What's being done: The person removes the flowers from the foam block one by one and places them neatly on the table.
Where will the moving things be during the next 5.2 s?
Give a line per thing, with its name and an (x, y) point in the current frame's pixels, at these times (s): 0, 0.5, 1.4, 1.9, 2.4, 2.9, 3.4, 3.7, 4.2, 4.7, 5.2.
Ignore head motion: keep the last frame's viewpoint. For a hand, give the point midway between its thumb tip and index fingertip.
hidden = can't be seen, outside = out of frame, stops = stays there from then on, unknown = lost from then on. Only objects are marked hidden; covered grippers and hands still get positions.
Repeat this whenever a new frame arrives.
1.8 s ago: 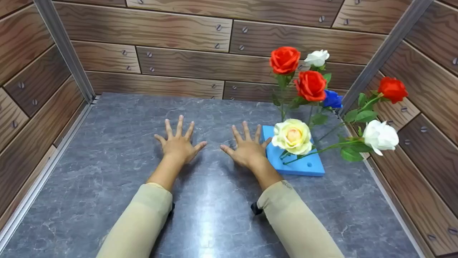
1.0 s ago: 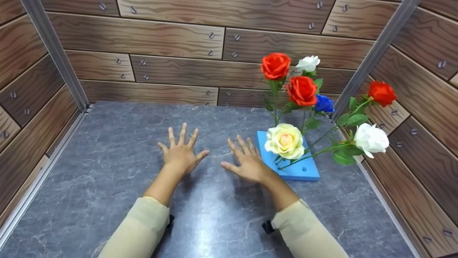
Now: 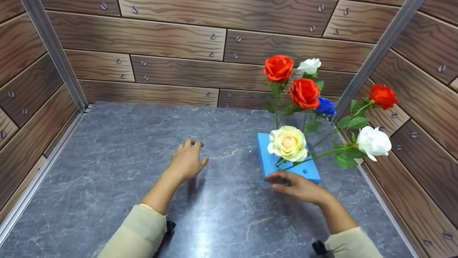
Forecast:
pale yellow rose: (288, 144) (288, 144) (288, 144) (288, 144) (288, 144) (288, 144) (287, 144) (285, 146) (286, 144) (282, 144) (277, 143)
left hand: (214, 155) (226, 154) (254, 158) (267, 158) (278, 162) (285, 164) (287, 164) (289, 163) (290, 161) unknown
right hand: (276, 184) (299, 182) (315, 168) (312, 170) stops

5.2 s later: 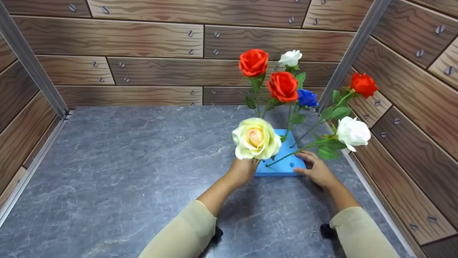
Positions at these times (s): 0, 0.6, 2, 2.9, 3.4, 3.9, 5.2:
pale yellow rose: (256, 140) (238, 123) (217, 77) (221, 81) (230, 84) (231, 91) (235, 105)
left hand: (269, 149) (262, 154) (240, 143) (238, 148) (239, 150) (239, 153) (241, 158)

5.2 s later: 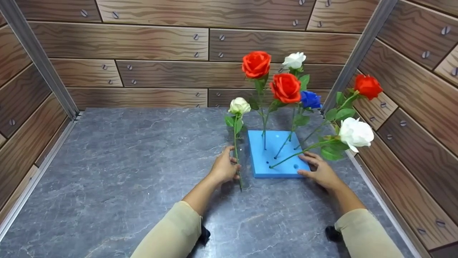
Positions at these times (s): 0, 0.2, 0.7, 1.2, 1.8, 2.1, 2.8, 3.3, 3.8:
pale yellow rose: (239, 107) (239, 111) (240, 121) (239, 122) (238, 123) stops
left hand: (244, 159) (244, 161) (245, 164) (244, 165) (246, 166) (247, 165) (261, 167) (270, 167) (281, 167)

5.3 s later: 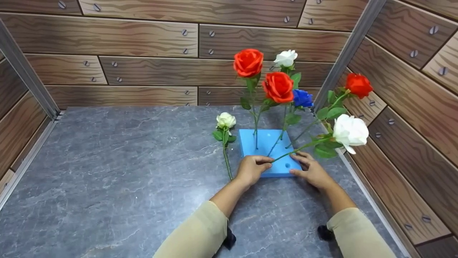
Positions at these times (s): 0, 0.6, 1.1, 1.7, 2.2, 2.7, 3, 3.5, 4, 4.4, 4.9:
large white rose: (350, 132) (337, 106) (332, 99) (304, 82) (298, 83) (283, 77) (265, 70) (228, 59) (209, 54) (202, 55) (202, 65)
left hand: (279, 165) (279, 161) (277, 162) (266, 159) (260, 158) (254, 157) (249, 156) (240, 151) (234, 150) (230, 150) (226, 152)

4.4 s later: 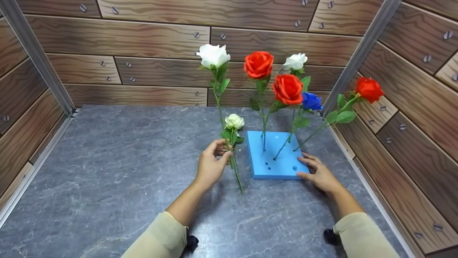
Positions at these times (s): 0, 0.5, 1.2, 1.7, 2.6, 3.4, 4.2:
large white rose: (213, 57) (213, 67) (213, 82) (217, 96) (216, 115) (218, 117) (217, 119)
left hand: (238, 150) (234, 153) (231, 159) (230, 164) (227, 172) (227, 177) (226, 184)

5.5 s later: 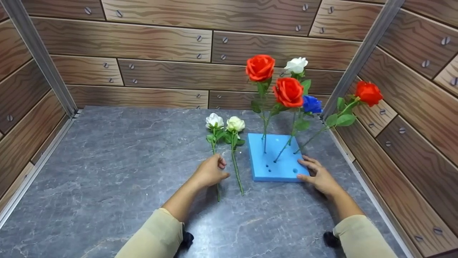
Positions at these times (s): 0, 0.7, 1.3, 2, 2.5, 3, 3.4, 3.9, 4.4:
red rose: (260, 69) (260, 69) (260, 69) (260, 69) (260, 69) (260, 69) (259, 69) (262, 78) (256, 78)
left hand: (235, 173) (252, 165) (260, 162) (266, 150) (269, 149) (271, 148) stops

